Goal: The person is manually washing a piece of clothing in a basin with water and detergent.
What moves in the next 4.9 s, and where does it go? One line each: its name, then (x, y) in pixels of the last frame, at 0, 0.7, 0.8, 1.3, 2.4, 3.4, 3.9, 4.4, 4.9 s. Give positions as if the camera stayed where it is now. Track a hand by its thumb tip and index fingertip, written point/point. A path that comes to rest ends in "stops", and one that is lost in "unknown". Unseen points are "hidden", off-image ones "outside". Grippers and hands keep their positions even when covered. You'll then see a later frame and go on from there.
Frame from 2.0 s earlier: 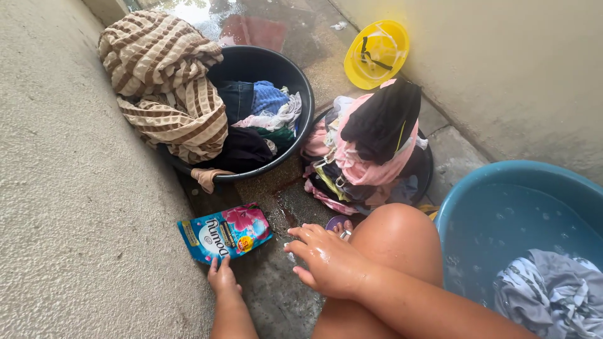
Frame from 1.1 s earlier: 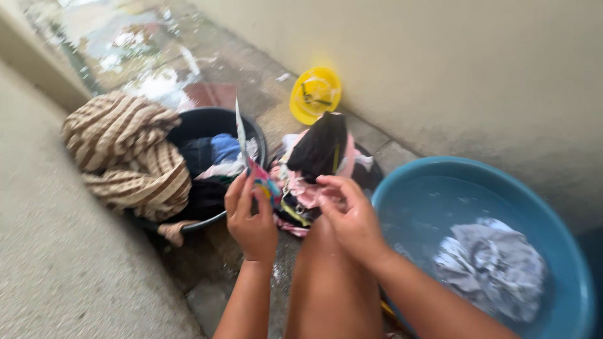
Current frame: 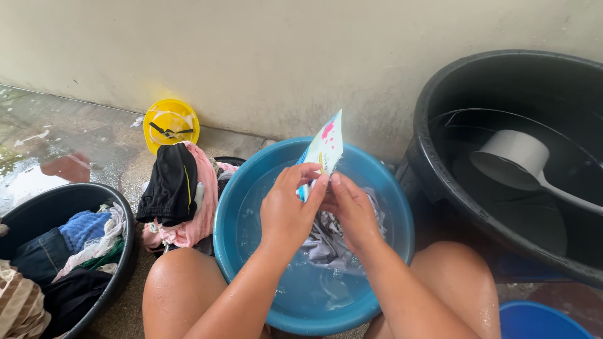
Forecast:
blue Downy fabric softener pouch: (318, 158) (292, 157) (290, 158) (289, 162) (283, 168) stops
left hand: (326, 180)/(318, 171) (311, 181)/(303, 180) (307, 183)/(300, 181) (299, 188)/(289, 184) (298, 197)/(292, 187) (301, 201)/(289, 193) (300, 203)/(288, 195) (297, 203)/(289, 197) (295, 201)/(288, 196)
right hand: (338, 176)/(316, 176) (315, 190)/(302, 180) (311, 192)/(299, 182) (298, 203)/(288, 186) (307, 190)/(294, 193) (308, 195)/(295, 197) (306, 199)/(294, 200) stops

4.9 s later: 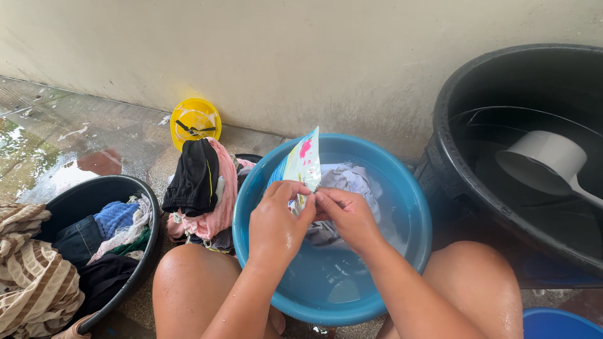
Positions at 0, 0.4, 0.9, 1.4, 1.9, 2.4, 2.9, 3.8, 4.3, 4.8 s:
blue Downy fabric softener pouch: (295, 168) (297, 168) (300, 168) (305, 167) (306, 168) (305, 173) (300, 184) (302, 221) (299, 209) (313, 217)
left hand: (311, 198)/(303, 193) (309, 199)/(301, 197) (309, 201)/(302, 196) (313, 204)/(306, 196) (321, 207)/(313, 189) (316, 201)/(313, 192) (319, 209)/(314, 204) (346, 240)/(343, 236) (347, 224)/(342, 225) (328, 262)/(330, 204)
right hand: (319, 196)/(306, 198) (319, 195)/(305, 199) (316, 202)/(311, 199) (318, 201)/(316, 203) (323, 196)/(322, 201) (320, 195)/(320, 199) (326, 199)/(334, 207) (352, 235)/(353, 238) (351, 223)/(352, 226) (361, 238)/(359, 239)

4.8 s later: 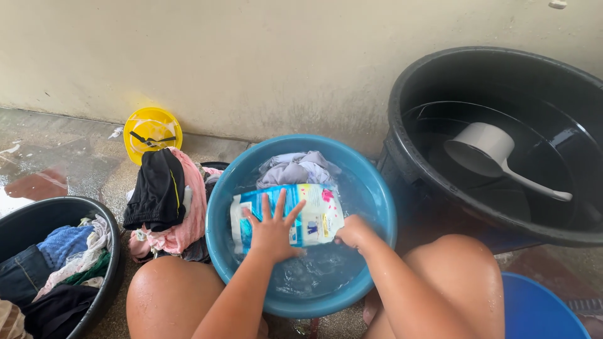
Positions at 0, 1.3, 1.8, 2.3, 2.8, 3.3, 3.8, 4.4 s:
blue Downy fabric softener pouch: (287, 215) (284, 224) (283, 224) (287, 227) (341, 228) (333, 215) (325, 215) (343, 210)
left hand: (306, 256)/(304, 200) (330, 241)/(316, 223) (327, 229)/(320, 226) (328, 232)/(323, 232) (341, 204)/(336, 204) (332, 235)/(330, 230) (327, 238)/(325, 236) (321, 209)/(317, 209)
right hand: (334, 231)/(332, 231) (328, 226)/(327, 232) (328, 229)/(319, 232) (341, 236)/(342, 236) (351, 200)/(348, 207) (344, 237)/(346, 234) (336, 236)/(337, 229) (335, 206)/(339, 186)

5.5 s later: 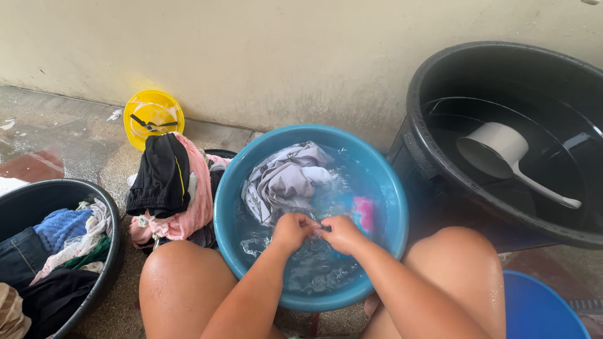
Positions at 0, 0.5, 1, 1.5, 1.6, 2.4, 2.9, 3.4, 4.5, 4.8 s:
blue Downy fabric softener pouch: (345, 211) (346, 212) (347, 210) (352, 214) (353, 214) (326, 201) (320, 195) (360, 197) (356, 194) (346, 199)
white plastic water dipper: (495, 150) (495, 150) (495, 150) (495, 150) (495, 150) (495, 150) (495, 150) (495, 150) (493, 148) (502, 137)
left hand: (316, 229)/(314, 228) (319, 233)/(313, 233) (321, 226)/(312, 226) (317, 218)/(312, 226) (316, 221)/(310, 227) (323, 166)/(309, 171) (323, 213)/(312, 201) (373, 173)/(359, 174) (367, 166)/(357, 169) (362, 168)/(355, 174)
right hand: (315, 233)/(323, 230) (325, 232)/(330, 230) (326, 233)/(327, 231) (324, 222)/(329, 228) (325, 223)/(329, 230) (332, 171)/(340, 177) (333, 215)/(332, 200) (444, 148)/(447, 141) (493, 168)/(491, 169) (509, 163)/(502, 167)

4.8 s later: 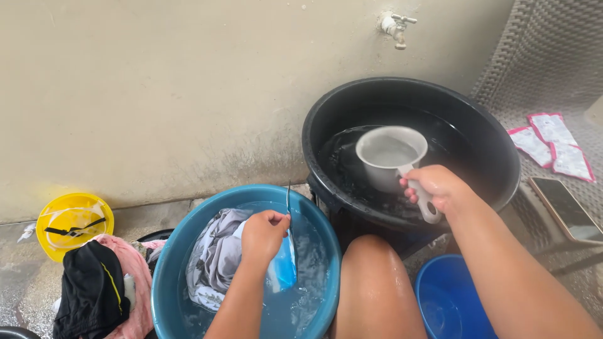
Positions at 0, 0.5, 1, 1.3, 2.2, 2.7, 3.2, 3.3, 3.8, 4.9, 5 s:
blue Downy fabric softener pouch: (285, 252) (288, 247) (297, 240) (297, 241) (298, 241) (297, 242) (296, 242) (295, 242) (292, 241) (290, 241) (288, 243)
white plastic water dipper: (392, 158) (364, 142) (347, 147) (344, 146) (339, 149) (338, 148) (334, 149) (332, 149) (324, 151) (335, 144) (350, 147)
left hand: (290, 218)/(286, 225) (296, 205)/(295, 211) (304, 199)/(304, 203) (303, 199)/(303, 208) (303, 202)/(301, 209) (301, 205)/(300, 213) (300, 207)/(297, 214) (300, 207)/(296, 213) (296, 208)/(290, 209) (298, 210)/(288, 210) (294, 214)/(284, 215)
right hand: (406, 176)/(403, 180) (394, 185)/(392, 193) (378, 192)/(378, 192) (376, 191)/(377, 190) (370, 195)/(373, 192) (369, 195)/(374, 191) (366, 196)/(373, 191) (364, 196)/(372, 190) (360, 197)/(368, 190) (366, 188)/(370, 185) (375, 181)/(373, 184)

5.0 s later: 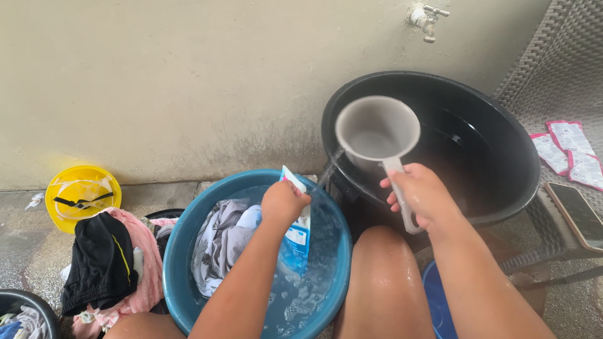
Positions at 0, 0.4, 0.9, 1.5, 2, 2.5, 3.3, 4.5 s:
blue Downy fabric softener pouch: (298, 229) (281, 237) (278, 225) (264, 216) (260, 218) (254, 228) (281, 214) (304, 216)
white plastic water dipper: (378, 134) (391, 185) (415, 198) stops
left hand: (306, 201)/(296, 201) (277, 214)/(269, 215) (272, 193)/(259, 196) (184, 188)/(201, 175) (187, 194)/(198, 198) (185, 198)/(199, 205) (206, 210)/(226, 201) (246, 210)/(264, 204)
right hand: (392, 173)/(389, 176) (400, 174)/(400, 174) (306, 221)/(296, 233) (316, 215)/(303, 205) (311, 219)/(304, 210) (311, 221)/(306, 213) (322, 218)/(334, 189) (326, 217)/(329, 185)

